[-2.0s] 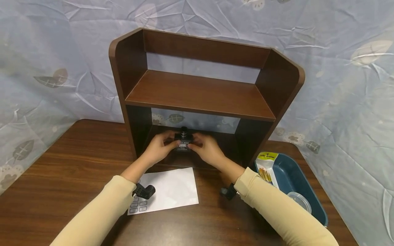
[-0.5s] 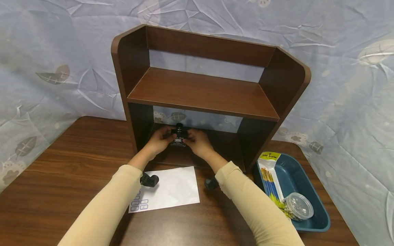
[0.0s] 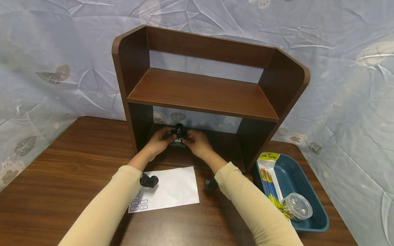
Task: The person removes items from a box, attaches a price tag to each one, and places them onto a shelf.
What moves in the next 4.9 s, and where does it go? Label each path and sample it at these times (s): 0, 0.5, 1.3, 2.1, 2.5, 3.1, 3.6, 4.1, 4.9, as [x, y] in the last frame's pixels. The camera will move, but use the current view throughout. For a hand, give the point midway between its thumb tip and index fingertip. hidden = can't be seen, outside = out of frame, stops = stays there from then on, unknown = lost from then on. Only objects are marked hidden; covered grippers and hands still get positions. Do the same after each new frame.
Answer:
left hand: [175, 132] [175, 132] [168, 130] [197, 152] [216, 167] [241, 184] [258, 193] [265, 198] [269, 203]
right hand: [185, 136] [185, 136] [195, 142] [210, 151] [227, 159] [253, 175] [272, 181] [280, 190] [284, 199]

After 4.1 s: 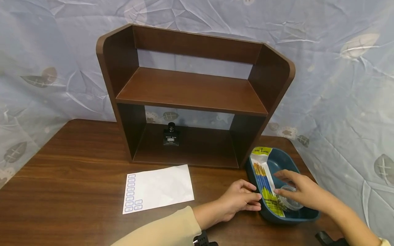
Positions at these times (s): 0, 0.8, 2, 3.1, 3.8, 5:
clear round container of pins: [290, 198] [287, 196] [286, 196] [280, 179] [250, 177] [217, 212]
left hand: [258, 192] [262, 197] [262, 199] [263, 199] [260, 193] [200, 164]
right hand: [272, 183] [276, 192] [279, 197] [272, 177] [242, 176] [210, 210]

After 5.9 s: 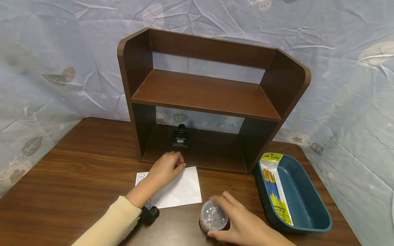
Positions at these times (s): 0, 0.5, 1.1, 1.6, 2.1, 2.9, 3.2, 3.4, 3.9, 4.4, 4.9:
clear round container of pins: [214, 217] [213, 209] [213, 205] stops
white sheet of price labels: [170, 189] [170, 189] [169, 189] [169, 189] [168, 191] [168, 192] [168, 191] [167, 189] [166, 177] [178, 164] [197, 152]
small blue-bordered price sticker: hidden hidden hidden hidden hidden hidden hidden hidden hidden [169, 187] [197, 176]
left hand: [183, 165] [181, 170] [180, 171] [180, 169] [179, 172] [178, 172] [177, 169] [178, 166] [177, 154] [178, 139] [185, 134]
right hand: [206, 216] [206, 207] [207, 203] [207, 201] [206, 201] [206, 200] [206, 198] [206, 198] [206, 198] [216, 178] [220, 163]

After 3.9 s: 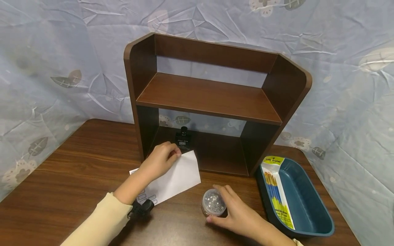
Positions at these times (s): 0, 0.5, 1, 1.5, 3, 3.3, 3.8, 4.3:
white sheet of price labels: [169, 178] [181, 165] [200, 153] [211, 152] [219, 141] [218, 140] [208, 145] [210, 146]
small blue-bordered price sticker: hidden [172, 187] [199, 178] [213, 178] [216, 158] [215, 157] [214, 155] [218, 157]
left hand: [180, 156] [180, 141] [188, 136] [196, 136] [208, 155] [209, 153] [209, 151] [213, 154]
right hand: [208, 200] [218, 180] [222, 166] [224, 160] [237, 144] [236, 147] [232, 153] [226, 153]

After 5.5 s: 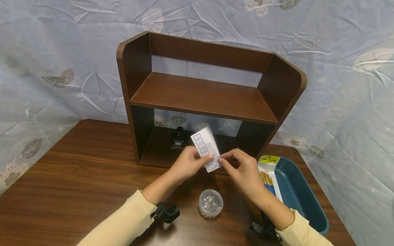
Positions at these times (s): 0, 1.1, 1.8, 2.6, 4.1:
white sheet of price labels: [207, 147] [207, 145] [197, 150] [183, 170] [164, 188]
small blue-bordered price sticker: [217, 159] [216, 160] [220, 158] [225, 161] [227, 188]
left hand: [212, 156] [211, 156] [199, 159] [173, 173] [138, 192]
right hand: [219, 160] [219, 161] [223, 160] [228, 163] [229, 189]

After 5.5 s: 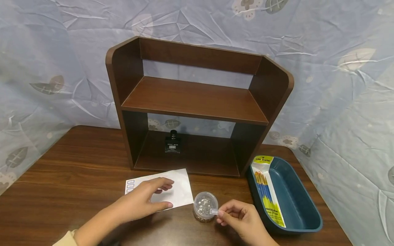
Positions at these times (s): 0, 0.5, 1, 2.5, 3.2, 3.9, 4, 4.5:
small blue-bordered price sticker: [215, 212] [211, 219] [208, 226] [205, 222] stops
left hand: [173, 194] [196, 200] [204, 203] stops
right hand: [218, 213] [214, 220] [211, 228] [207, 225] [207, 225] [207, 224] [208, 224] [209, 221]

